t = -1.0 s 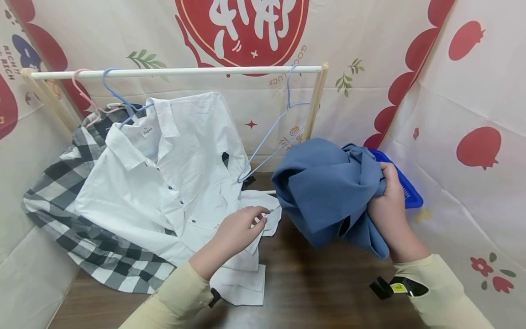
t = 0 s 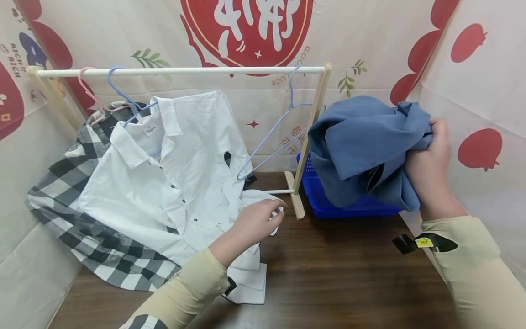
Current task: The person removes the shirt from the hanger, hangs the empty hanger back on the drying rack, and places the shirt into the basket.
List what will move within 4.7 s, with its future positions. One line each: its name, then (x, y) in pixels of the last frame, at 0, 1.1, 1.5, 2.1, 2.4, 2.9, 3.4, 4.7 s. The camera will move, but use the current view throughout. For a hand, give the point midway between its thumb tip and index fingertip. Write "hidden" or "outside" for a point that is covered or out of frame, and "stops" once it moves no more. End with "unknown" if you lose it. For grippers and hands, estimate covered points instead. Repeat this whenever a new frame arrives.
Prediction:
blue-gray shirt: (367, 151) (341, 162) (340, 167) (334, 169) (334, 171) (338, 175) stops
left hand: (293, 210) (281, 211) (276, 211) (275, 214) (272, 215) (264, 211) (254, 209) (156, 175)
right hand: (420, 124) (380, 146) (373, 157) (351, 165) (341, 176) (347, 194) (348, 196) (303, 195)

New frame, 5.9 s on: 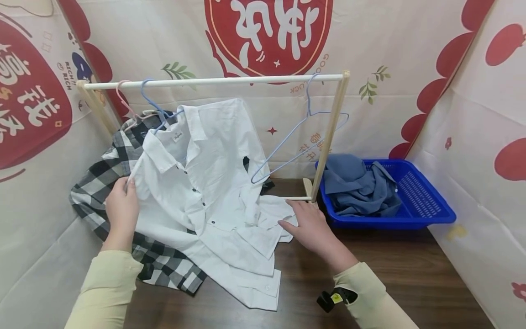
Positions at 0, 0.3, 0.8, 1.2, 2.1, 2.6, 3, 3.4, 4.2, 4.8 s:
white button-up shirt: (202, 191) (204, 191) (208, 190) (213, 192) (227, 207) (230, 215) (232, 221) (234, 224) (237, 224) (243, 223)
light blue hanger: (168, 119) (172, 118) (185, 115) (197, 116) (214, 145) (218, 162) (220, 178) (230, 192) (249, 194) (252, 193)
left hand: (138, 177) (143, 177) (150, 171) (155, 169) (166, 190) (169, 205) (172, 222) (178, 233) (188, 228) (184, 221)
right hand: (291, 211) (286, 209) (285, 204) (283, 197) (288, 202) (295, 204) (298, 205) (297, 207) (294, 191) (322, 188)

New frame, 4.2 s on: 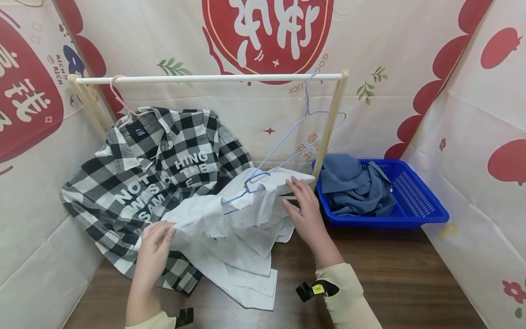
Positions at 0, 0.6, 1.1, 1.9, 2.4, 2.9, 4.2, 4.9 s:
white button-up shirt: (234, 224) (240, 223) (243, 229) (246, 234) stops
light blue hanger: (247, 194) (250, 192) (255, 203) (265, 207) (272, 203) (274, 205) (265, 215) (272, 214)
left hand: (185, 228) (181, 221) (184, 224) (194, 225) (202, 221) (211, 214) (235, 223) (207, 224)
right hand: (292, 191) (320, 188) (319, 206) (295, 209) (280, 201) (279, 205) (271, 216) (278, 216)

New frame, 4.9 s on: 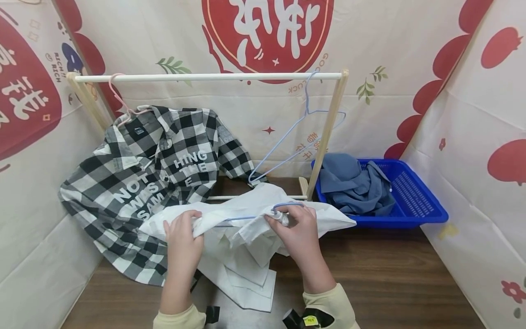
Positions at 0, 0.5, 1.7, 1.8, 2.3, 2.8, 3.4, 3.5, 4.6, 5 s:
light blue hanger: (271, 214) (272, 214) (278, 207) (279, 206) (283, 202) stops
left hand: (206, 223) (191, 222) (187, 218) (187, 218) (189, 216) (188, 215) (190, 212) (192, 211) (188, 207) (189, 204)
right hand: (278, 215) (279, 216) (287, 205) (287, 204) (291, 201) (294, 198) (292, 200) (291, 201) (291, 202) (295, 200)

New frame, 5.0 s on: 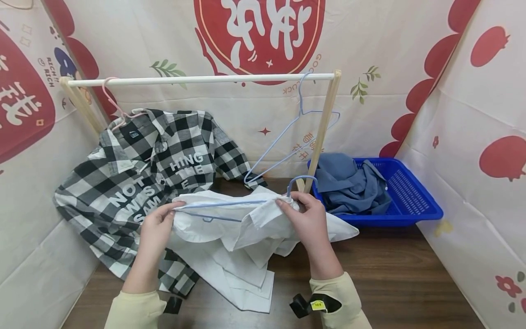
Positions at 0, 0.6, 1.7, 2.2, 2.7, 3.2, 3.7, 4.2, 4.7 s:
light blue hanger: (282, 201) (285, 196) (279, 197) (277, 199) (269, 201) (261, 204) (249, 202) (235, 201) (225, 200)
left hand: (185, 206) (191, 197) (197, 213) (188, 202) unknown
right hand: (290, 200) (291, 194) (283, 195) (282, 198) (275, 201) (273, 200) (276, 199) (276, 201) (279, 202)

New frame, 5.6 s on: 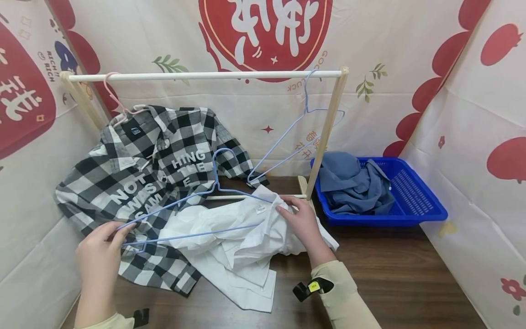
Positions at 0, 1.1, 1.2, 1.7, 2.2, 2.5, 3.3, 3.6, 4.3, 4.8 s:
light blue hanger: (215, 196) (205, 200) (203, 199) (201, 194) (202, 161) (211, 150) (232, 112) (243, 114) (270, 117) (282, 116)
left hand: (137, 225) (124, 232) (123, 233) (120, 229) (131, 209) (148, 197) (189, 171) (199, 169) (224, 167) (234, 165)
right hand: (287, 202) (300, 218) (302, 220) (308, 224) (310, 222) (306, 219) (291, 208) (289, 205) (294, 203) (301, 199)

